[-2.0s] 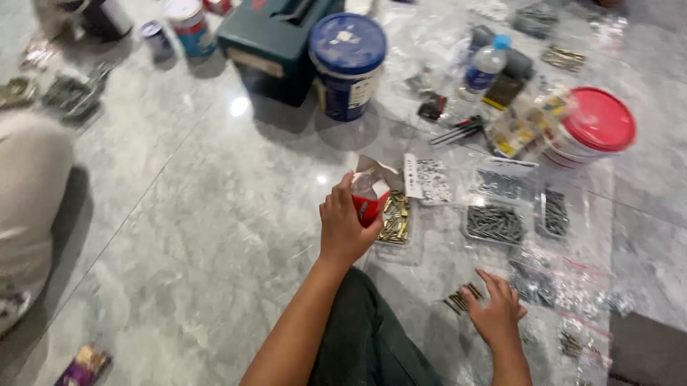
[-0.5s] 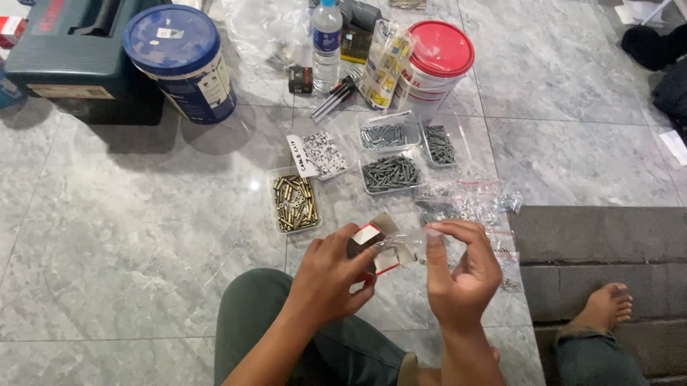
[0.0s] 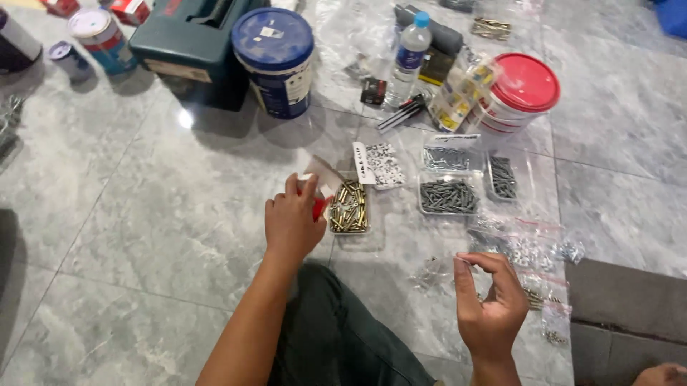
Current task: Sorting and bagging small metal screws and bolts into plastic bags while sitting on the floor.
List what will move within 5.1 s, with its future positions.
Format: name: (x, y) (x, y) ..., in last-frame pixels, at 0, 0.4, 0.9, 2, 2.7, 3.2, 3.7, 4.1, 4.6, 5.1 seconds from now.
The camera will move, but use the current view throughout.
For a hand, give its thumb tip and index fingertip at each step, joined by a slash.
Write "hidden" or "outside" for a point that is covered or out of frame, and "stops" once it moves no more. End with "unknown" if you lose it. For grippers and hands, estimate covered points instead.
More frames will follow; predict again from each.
red and white cardboard box: (319, 195) (305, 212) (297, 224) stops
small clear zip bag: (434, 273) (429, 271) (472, 253) (460, 258) (464, 253) (455, 263) (465, 264) (465, 262) (452, 260) (453, 250)
left hand: (318, 219)/(314, 177) (317, 211)/(286, 182) (459, 250)/(454, 228) (450, 243)/(453, 239) (463, 256)/(456, 230) (446, 238)/(443, 231) (475, 264)/(470, 258) (458, 259)/(457, 262) (451, 252)/(449, 257) (439, 231)/(440, 226)
right hand: (459, 261)/(461, 258) (439, 260)/(436, 256) (500, 263)/(501, 262) (476, 264)/(475, 261) (479, 264)/(480, 263) (480, 266)/(478, 266) (464, 264)/(465, 265) (476, 264)/(476, 257) (453, 281)/(450, 254) (478, 287)/(472, 258)

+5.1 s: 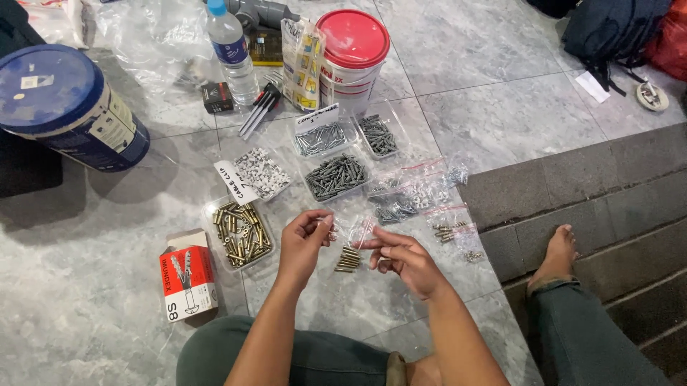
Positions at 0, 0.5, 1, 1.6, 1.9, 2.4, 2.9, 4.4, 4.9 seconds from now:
small clear zip bag: (351, 231) (357, 238) (356, 239) (336, 224) (338, 228) (330, 213) (329, 206) (329, 205) (321, 204)
brass anchor bolt: (343, 270) (343, 270) (343, 270) (343, 270) (343, 270) (342, 270) (367, 235) (339, 210) hidden
left hand: (329, 219)/(330, 213) (352, 244)/(340, 203) (348, 252)/(353, 230) (347, 232)/(345, 213) (355, 236)/(348, 218) (339, 208)/(342, 203) (320, 192)/(336, 197) (309, 192)/(334, 189) (302, 192)/(330, 187)
right hand: (386, 253)/(372, 228) (378, 256)/(365, 226) (380, 243)/(367, 224) (352, 277)/(350, 267) (352, 276)/(350, 266) (350, 279)/(345, 270) (364, 237)/(362, 233) (347, 213)/(351, 206) (338, 253)/(333, 232)

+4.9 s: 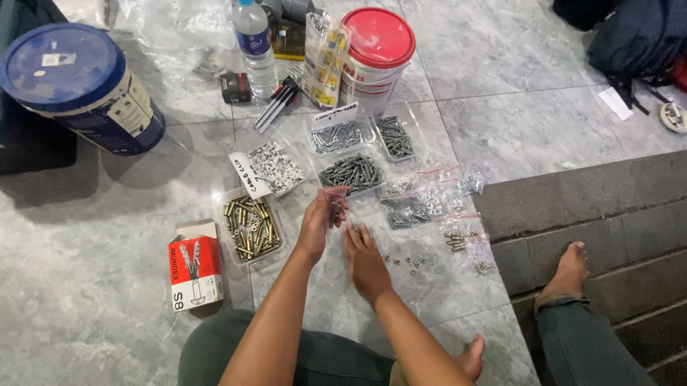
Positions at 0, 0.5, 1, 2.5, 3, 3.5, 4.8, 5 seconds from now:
small clear zip bag: (336, 205) (335, 203) (334, 203) (353, 213) (355, 214) (355, 215) (342, 211) (341, 210)
brass anchor bolt: (354, 258) (351, 248) (349, 238) (361, 207) (368, 207) (360, 211) (342, 219) (341, 218)
left hand: (319, 191)/(346, 188) (318, 190)/(346, 186) (315, 189)/(343, 185) (348, 212)/(366, 193) (348, 211)/(372, 189) (351, 214)/(372, 193) (306, 189)/(355, 191) (316, 191)/(356, 191)
right hand: (348, 255)/(344, 233) (335, 241)/(340, 220) (344, 242)/(343, 240) (371, 197)/(368, 196) (380, 198)/(378, 194) (364, 205)/(366, 203) (353, 255)/(355, 249) (355, 254)/(354, 254)

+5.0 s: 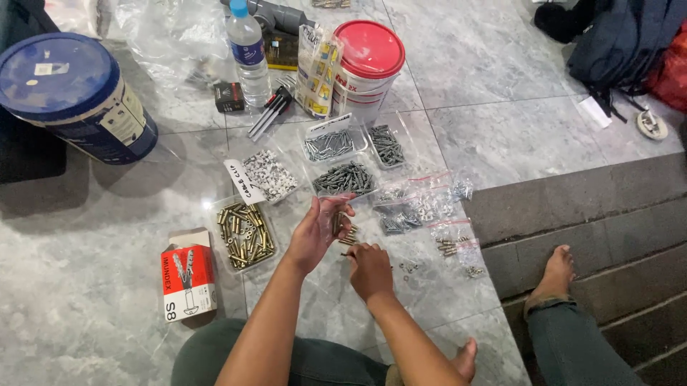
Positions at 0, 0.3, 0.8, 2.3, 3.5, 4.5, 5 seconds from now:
small clear zip bag: (336, 216) (343, 220) (351, 222) (333, 214) (344, 220) (331, 211) (333, 213)
brass anchor bolt: (347, 254) (379, 215) (361, 212) hidden hidden hidden hidden
brass anchor bolt: (346, 242) (346, 242) hidden (343, 250) (351, 211) hidden hidden
brass anchor bolt: hidden hidden hidden (347, 238) (347, 238) (347, 238) (344, 254)
left hand: (310, 197)/(351, 197) (327, 207)/(356, 203) (342, 218)/(361, 218) (310, 196)/(346, 191) (338, 210)/(353, 220) (307, 194)/(343, 190) (307, 196)/(347, 192)
right hand: (350, 259)/(349, 259) (379, 220)/(378, 209) (362, 209)/(367, 204) (349, 255)/(350, 251) (349, 209)/(350, 201) (349, 251)/(348, 246) (345, 253)/(347, 253)

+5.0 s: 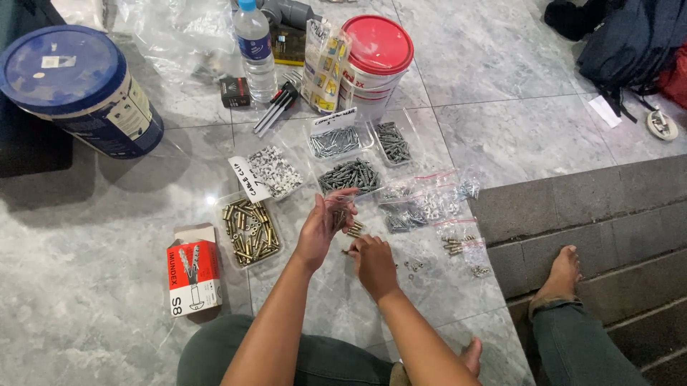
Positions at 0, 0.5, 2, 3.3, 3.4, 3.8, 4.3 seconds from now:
small clear zip bag: (339, 211) (348, 220) (383, 229) (385, 241) stops
brass anchor bolt: (349, 253) (389, 192) hidden hidden hidden hidden hidden
left hand: (314, 195)/(354, 191) (334, 205)/(364, 198) (386, 237)/(394, 226) (381, 236)/(381, 236) stops
right hand: (350, 252)/(352, 252) (392, 201)/(398, 186) (390, 226)/(388, 222) (398, 240)/(397, 238) (398, 242)/(397, 240) (396, 236)/(395, 240) (394, 238)/(392, 242)

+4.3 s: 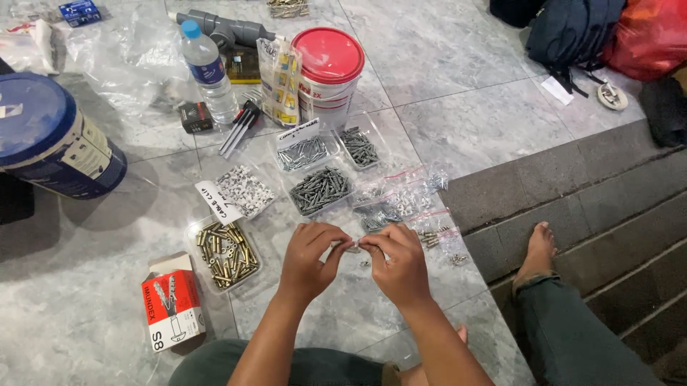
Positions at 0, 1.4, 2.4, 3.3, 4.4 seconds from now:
red and white cardboard box: (174, 306) (174, 306) (174, 306) (174, 306) (176, 288)
small clear zip bag: (356, 246) (396, 250) (443, 250) (432, 233) (433, 245)
left hand: (350, 239)/(350, 241) (339, 232)/(341, 217) (331, 230)/(346, 230) (333, 229)/(349, 230) (212, 299)/(157, 286)
right hand: (363, 240)/(361, 244) (389, 242)/(390, 237) (440, 247)/(445, 240) (427, 249)/(430, 228) (309, 289)/(302, 284)

